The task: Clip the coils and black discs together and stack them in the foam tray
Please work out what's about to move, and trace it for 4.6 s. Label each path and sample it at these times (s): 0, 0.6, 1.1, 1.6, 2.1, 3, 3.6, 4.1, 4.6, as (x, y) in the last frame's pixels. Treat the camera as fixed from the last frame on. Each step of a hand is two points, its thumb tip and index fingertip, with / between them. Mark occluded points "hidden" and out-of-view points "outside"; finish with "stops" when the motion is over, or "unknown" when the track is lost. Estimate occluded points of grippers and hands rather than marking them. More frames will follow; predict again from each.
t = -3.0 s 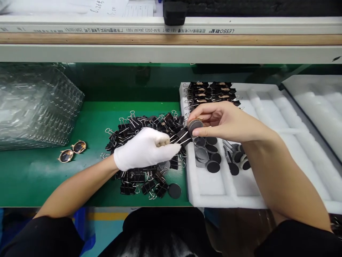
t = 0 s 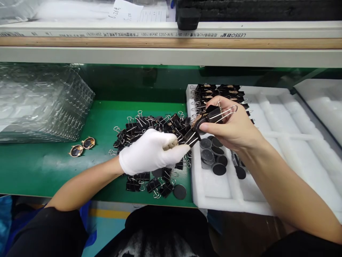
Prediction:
coil sandwiched with black discs: (202, 124) (206, 127) (181, 134) (187, 134) (276, 76) (256, 90) stops
black binder clip: (215, 115) (222, 120) (191, 140) (197, 135) (283, 77) (263, 90) stops
black binder clip: (192, 137) (192, 132) (171, 134) (176, 136) (267, 75) (250, 90) stops
copper-gold ring coil: (89, 143) (89, 143) (89, 143) (89, 143) (89, 143) (89, 143) (74, 156) (120, 150) (178, 128)
black disc: hidden hidden hidden hidden hidden hidden hidden (173, 154) (182, 131)
left hand: (198, 149)/(179, 158) (199, 143)/(184, 150) (186, 116)/(169, 136) (188, 128)/(182, 141) (184, 144)/(188, 135) (186, 150)/(172, 154) (108, 152)/(94, 140) (143, 150)/(139, 128) (193, 144)/(193, 114)
right hand: (209, 131)/(222, 112) (215, 137)/(230, 118) (218, 166)/(195, 112) (192, 145)/(192, 139) (281, 82)/(282, 82) (252, 148)/(251, 141) unknown

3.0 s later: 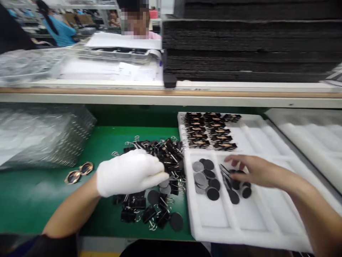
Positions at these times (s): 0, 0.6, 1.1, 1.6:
copper-gold ring coil: (87, 168) (70, 184) (118, 179) (170, 160)
black disc: hidden hidden (167, 182) (174, 160)
left hand: (179, 177)/(166, 180) (104, 178)/(92, 165) (139, 177)/(137, 156) (184, 172)/(183, 145)

